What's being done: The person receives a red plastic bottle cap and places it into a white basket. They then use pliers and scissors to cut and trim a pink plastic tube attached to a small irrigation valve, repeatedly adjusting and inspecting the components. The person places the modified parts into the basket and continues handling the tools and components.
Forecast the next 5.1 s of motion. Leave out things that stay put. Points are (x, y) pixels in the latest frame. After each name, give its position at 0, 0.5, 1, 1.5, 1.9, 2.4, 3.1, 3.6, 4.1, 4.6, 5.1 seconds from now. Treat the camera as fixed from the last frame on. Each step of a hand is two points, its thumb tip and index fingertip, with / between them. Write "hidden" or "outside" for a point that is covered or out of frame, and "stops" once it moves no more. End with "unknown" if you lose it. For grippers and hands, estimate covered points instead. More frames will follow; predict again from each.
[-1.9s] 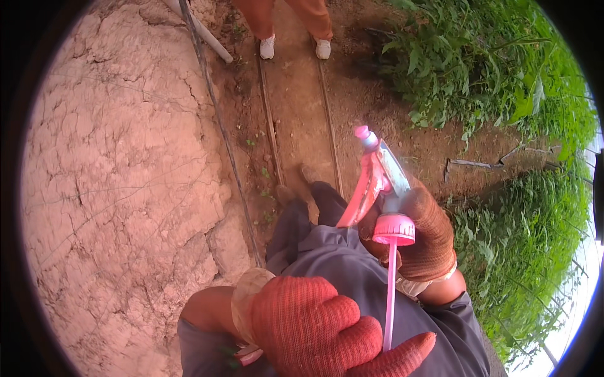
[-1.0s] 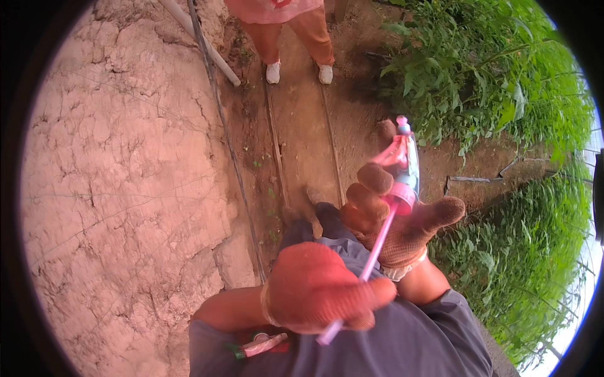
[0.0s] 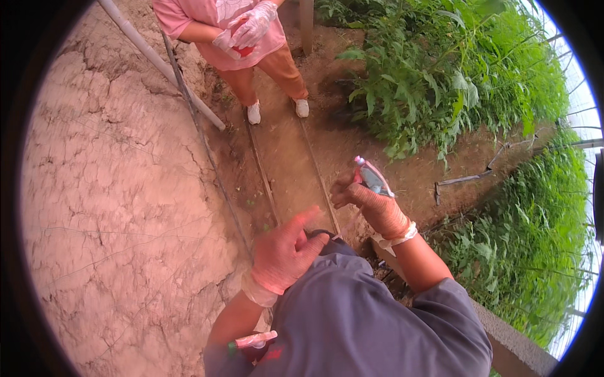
pink and blue spray head with tube: (373, 181) (330, 202) (341, 192) (314, 209) (255, 195) (199, 202) (211, 267) (214, 281) (212, 293) (203, 276) (182, 235)
red spray bottle with green nozzle: (255, 346) (255, 346) (255, 346) (255, 346) (255, 346) (246, 335) (282, 54) (262, 39) (201, 20) (201, 20) hidden
open red ribbed plastic bottle: (243, 41) (243, 41) (243, 41) (243, 41) (243, 41) (243, 41) (243, 41) (243, 41) (237, 69) (268, 74) (307, 202)
left hand: (325, 240)/(314, 211) (320, 219)/(310, 221) (330, 227)/(315, 217) (332, 234)/(326, 225) (260, 197)/(275, 211) (197, 203)/(211, 204) (206, 268)/(221, 264) (211, 284)/(224, 278) (211, 294)/(224, 287) (201, 280)/(211, 277) (179, 237)/(191, 237)
right hand: (352, 185)/(345, 177) (327, 224)/(296, 206) (328, 203)/(307, 196) (310, 229)/(285, 200) (290, 317)/(265, 276) (246, 329)/(250, 313) (296, 10)/(308, 28) (286, 2)/(307, 4) (212, 80)/(223, 43) (238, 92)/(242, 45) (305, 231)/(323, 187)

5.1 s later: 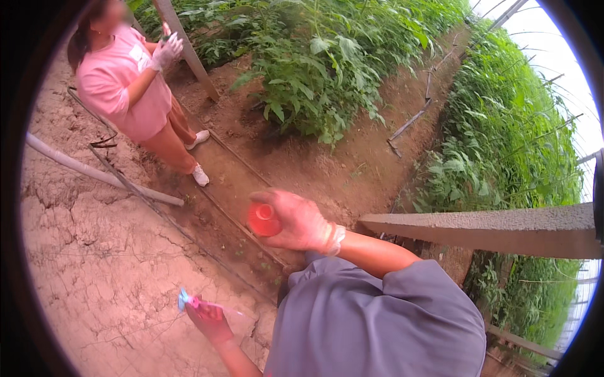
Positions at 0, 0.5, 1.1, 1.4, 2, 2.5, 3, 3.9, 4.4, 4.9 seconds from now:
pink and blue spray head with tube: (188, 300) (191, 268) (153, 189) (136, 166) (111, 102) (103, 91) (103, 69) (107, 54) (106, 47) (105, 45)
open red ribbed plastic bottle: (264, 218) (305, 208) (223, 135) (188, 116) (158, 74) (141, 59) (134, 46) (129, 37) (129, 33) (125, 31)
left hand: (186, 302)/(196, 298) (188, 269)/(201, 264) (151, 189)/(160, 189) (133, 167)/(143, 164) (110, 102)/(116, 102) (102, 91)/(105, 91) (103, 68)/(106, 68) (106, 54)/(108, 54) (106, 47)/(108, 47) (105, 45)/(105, 45)
right hand: (267, 238)/(259, 195) (294, 221)/(295, 181) (210, 139)/(205, 111) (176, 117)/(172, 97) (146, 74)/(151, 60) (132, 59)/(136, 49) (126, 46)/(131, 38) (124, 37)/(127, 31) (124, 33)/(127, 28) (121, 31)/(123, 27)

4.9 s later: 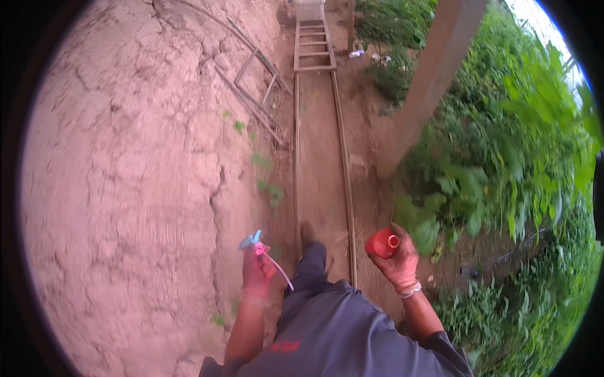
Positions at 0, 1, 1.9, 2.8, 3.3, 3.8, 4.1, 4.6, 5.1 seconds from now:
pink and blue spray head with tube: (255, 243) (271, 51) (274, 7) outside outside outside outside outside outside
open red ribbed plastic bottle: (383, 243) (337, 37) (329, 5) outside outside outside outside outside outside
left hand: (254, 241)/(260, 250) (268, 51)/(270, 53) (273, 6)/(277, 8) outside outside outside outside outside outside
right hand: (371, 254)/(395, 225) (334, 48)/(340, 35) (327, 12)/(333, 6) outside outside outside outside outside (302, 4)/(301, 4)

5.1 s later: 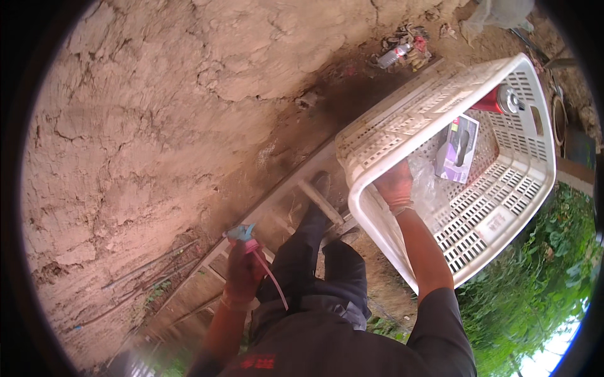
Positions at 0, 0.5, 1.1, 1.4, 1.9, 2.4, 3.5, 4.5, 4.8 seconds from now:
pink and blue spray head with tube: (244, 237) (248, 233) (358, 346) (389, 355) (321, 355) (294, 342) (271, 291) (286, 299) (289, 298)
open red ribbed plastic bottle: (397, 174) (383, 169) stops
left hand: (237, 237)/(253, 249) (242, 234)/(257, 247) (352, 343)/(344, 343) (317, 335)/(321, 330) (305, 349)/(306, 339) (286, 353)/(282, 325) (279, 289)/(286, 290) (293, 303)/(300, 281) (291, 304)/(296, 281)
right hand: (367, 166)/(380, 150) (396, 188)/(420, 160) (349, 373)/(332, 345) (374, 364)/(366, 350) outside/(294, 349) (314, 359)/(291, 331) (300, 307)/(305, 296) (315, 319)/(315, 305) (318, 315)/(315, 299)

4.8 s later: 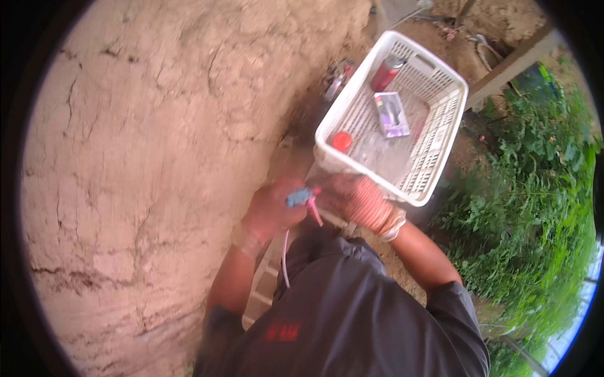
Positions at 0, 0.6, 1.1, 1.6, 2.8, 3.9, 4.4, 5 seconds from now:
pink and blue spray head with tube: (301, 198) (303, 201) (302, 200) (298, 198) (225, 209) (208, 206) (220, 224) hidden
left hand: (305, 208)/(303, 193) (308, 205)/(313, 181) (307, 206)/(313, 182) (303, 203)/(308, 181) (230, 204)/(230, 192) (203, 196)/(208, 194) (218, 217)/(227, 218) unknown
right hand: (323, 201)/(316, 186) (321, 196)/(329, 191) (320, 198)/(325, 192) (315, 192)/(324, 191) (358, 213)/(359, 208) outside outside outside

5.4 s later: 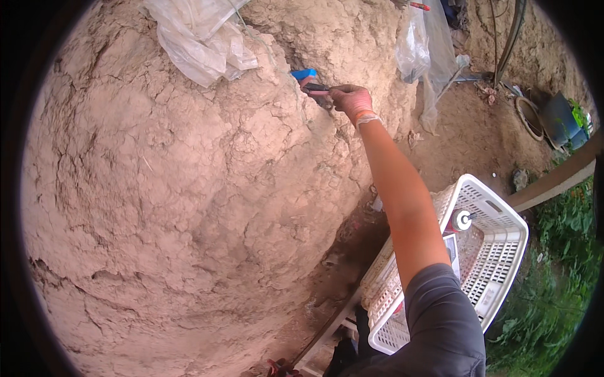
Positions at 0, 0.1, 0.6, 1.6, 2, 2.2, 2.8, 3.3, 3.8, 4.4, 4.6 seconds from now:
pink and blue spray head with tube: hidden hidden (282, 372) outside outside outside outside outside outside outside outside
pliers with pink handle: (312, 87) (316, 89) (318, 93) (279, 350) outside outside outside outside outside outside outside
right hand: (328, 92)/(330, 92) (333, 92)/(333, 93) (338, 101)/(337, 102) (290, 350)/(282, 344) outside outside outside outside outside outside outside

